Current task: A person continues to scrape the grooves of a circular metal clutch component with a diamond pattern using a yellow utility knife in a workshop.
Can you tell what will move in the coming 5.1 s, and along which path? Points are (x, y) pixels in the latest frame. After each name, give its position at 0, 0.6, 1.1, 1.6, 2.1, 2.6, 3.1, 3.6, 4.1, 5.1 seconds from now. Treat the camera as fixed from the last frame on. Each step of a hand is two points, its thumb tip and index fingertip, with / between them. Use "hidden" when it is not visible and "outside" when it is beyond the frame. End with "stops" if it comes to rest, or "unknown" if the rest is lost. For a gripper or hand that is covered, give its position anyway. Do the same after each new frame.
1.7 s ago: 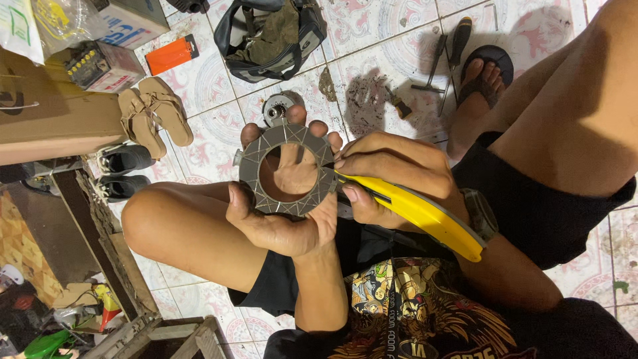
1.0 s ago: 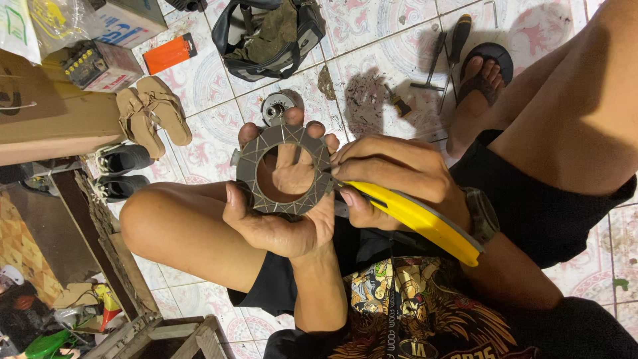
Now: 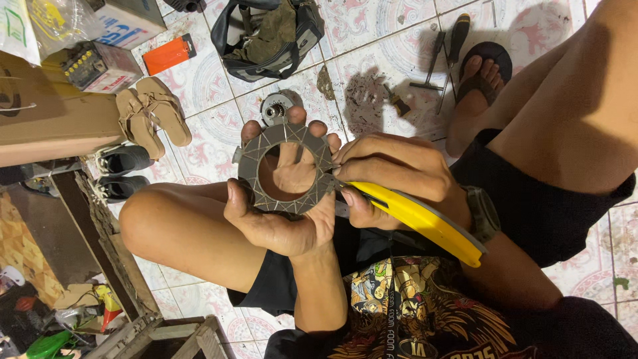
grooved ring-shaped clutch plate: (285, 170) (286, 169) (283, 170) (284, 165) (341, 190) (339, 129) (337, 158) (338, 155) (336, 152) (342, 152)
yellow utility knife: (415, 215) (417, 208) (389, 151) (445, 163) (393, 174) (424, 156) (419, 186) (387, 211) (379, 216) (377, 220)
left hand: (233, 190)/(254, 133) (231, 188)/(253, 131) (227, 193)/(245, 142) (219, 191)/(257, 120) (294, 161)/(351, 134) (337, 160)/(312, 112) (306, 172)/(338, 132) (310, 174)/(335, 108) (307, 175)/(333, 104) (302, 170)/(344, 114)
right hand: (346, 201)/(339, 177) (352, 194)/(339, 167) (338, 156)/(367, 123) (416, 143)/(416, 97) (336, 172)/(354, 151) (364, 134)/(398, 112) (360, 161)/(374, 131) (325, 190)/(336, 160) (313, 188)/(324, 163) (318, 188)/(336, 170)

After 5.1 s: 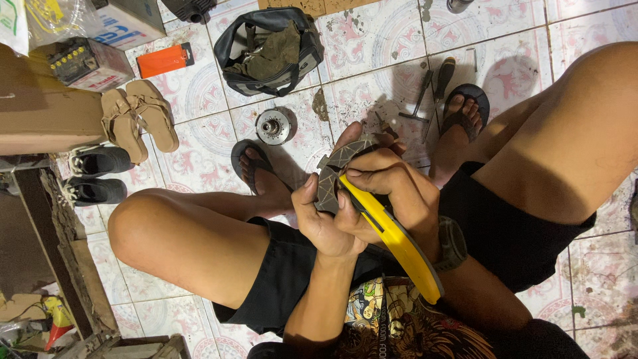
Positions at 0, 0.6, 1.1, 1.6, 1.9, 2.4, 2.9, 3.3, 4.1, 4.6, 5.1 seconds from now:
left hand: (313, 183)/(355, 135) (315, 184)/(353, 135) (322, 189)/(355, 139) (322, 187)/(359, 140) (328, 191)/(360, 139) (324, 186)/(358, 136) (332, 188)/(360, 136) (320, 181)/(360, 134) (330, 183)/(363, 126) (322, 179)/(352, 139) (326, 176)/(356, 133)
right hand: (340, 200)/(355, 185) (341, 201)/(356, 187) (347, 185)/(353, 191) (347, 190)/(358, 195) (345, 201)/(358, 194) (346, 201)/(357, 194) (344, 196)/(355, 189) (344, 187)/(354, 182) stops

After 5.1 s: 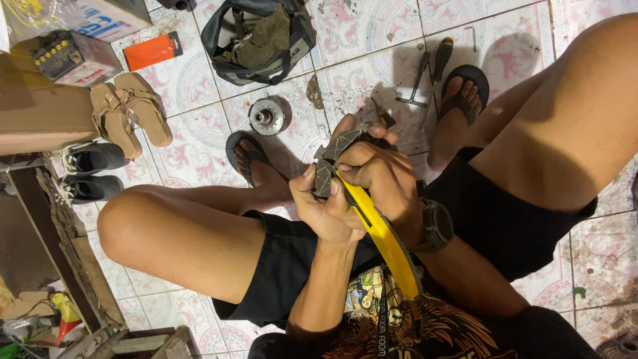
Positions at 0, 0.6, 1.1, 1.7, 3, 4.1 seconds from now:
yellow utility knife: (382, 231) (381, 231) (382, 231) (383, 236) (408, 206) (385, 224)
left hand: (316, 171)/(347, 124) (315, 166)/(348, 136) (316, 177)/(352, 130) (320, 174)/(352, 122) (312, 168)/(334, 141) (321, 181)/(346, 115)
right hand: (333, 179)/(345, 180) (340, 171)/(348, 180) (344, 176)/(352, 183) (334, 175)/(347, 184) (352, 181)/(364, 161) (330, 190)/(343, 177)

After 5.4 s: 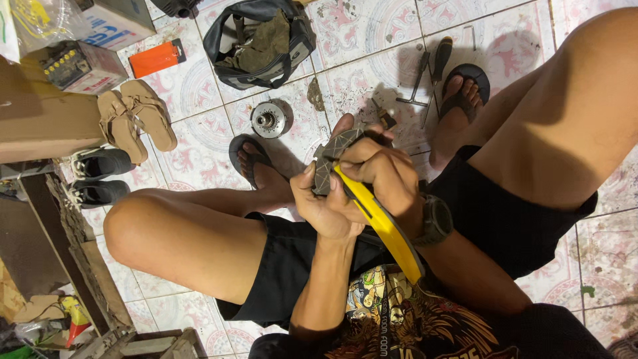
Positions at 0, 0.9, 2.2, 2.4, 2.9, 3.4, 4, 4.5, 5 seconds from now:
grooved ring-shaped clutch plate: (350, 162) (350, 164) (352, 170) (352, 172) (349, 167) (333, 161) (353, 179) (351, 163) (344, 156)
yellow utility knife: (382, 220) (394, 226) (418, 179) (379, 157) (447, 144) (482, 144) (408, 180) (447, 201) (404, 207)
left hand: (329, 180)/(347, 120) (334, 180)/(346, 120) (315, 164)/(356, 126) (308, 156)/(349, 161) (292, 148)/(358, 122) (286, 162)/(331, 112) (305, 156)/(368, 143) (299, 151)/(357, 139) (291, 145)/(345, 125)
right hand: (335, 170)/(348, 184) (331, 178)/(353, 184) (367, 142)/(386, 115) (332, 163)/(369, 98) (418, 93)/(425, 75) (451, 94)/(459, 75) (353, 152)/(370, 127) (397, 164)/(397, 129) (338, 178)/(351, 158)

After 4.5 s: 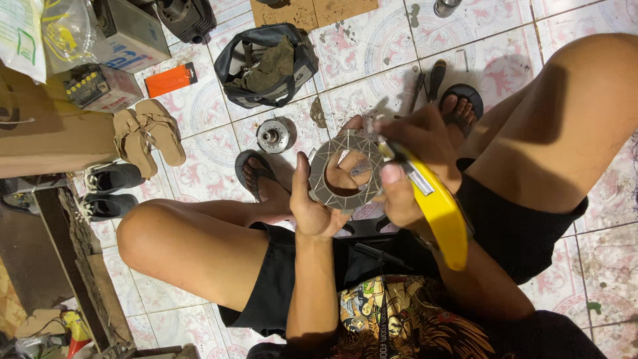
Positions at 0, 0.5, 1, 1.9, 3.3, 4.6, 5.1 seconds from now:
yellow utility knife: (431, 199) (392, 205) (376, 204) (371, 202) (358, 213) (361, 222) (363, 223)
left hand: (300, 159)/(352, 148) (292, 153)/(341, 134) (294, 158)/(332, 151) (297, 157)/(327, 146) (326, 186)/(315, 167) (315, 179)/(332, 153) (308, 173)/(338, 147)
right hand: (385, 167)/(386, 136) (333, 179)/(345, 162) (322, 179)/(332, 163) (322, 182)/(331, 164) (312, 177)/(328, 179) (326, 171)/(329, 182) (322, 176)/(332, 187)

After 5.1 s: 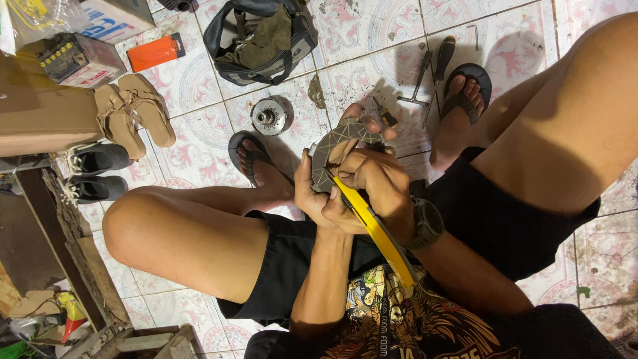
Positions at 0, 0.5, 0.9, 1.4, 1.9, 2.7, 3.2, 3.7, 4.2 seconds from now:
yellow utility knife: (376, 226) (380, 215) (377, 210) (377, 212) (371, 214) (370, 220) (371, 225) (378, 228) (378, 230)
left hand: (311, 165)/(344, 136) (313, 167)/(339, 143) (332, 177)/(321, 156) (331, 179)/(324, 154) (328, 177)/(326, 151) (325, 177)/(331, 149) (322, 177)/(333, 147) (319, 177)/(335, 147) (317, 177)/(338, 146)
right hand: (331, 173)/(341, 185) (330, 183)/(349, 175) (326, 183)/(343, 166) (326, 180)/(342, 167) (328, 165)/(345, 178) (332, 164)/(344, 179) (335, 171)/(343, 179) (336, 175)/(346, 180) (344, 176)/(347, 186)

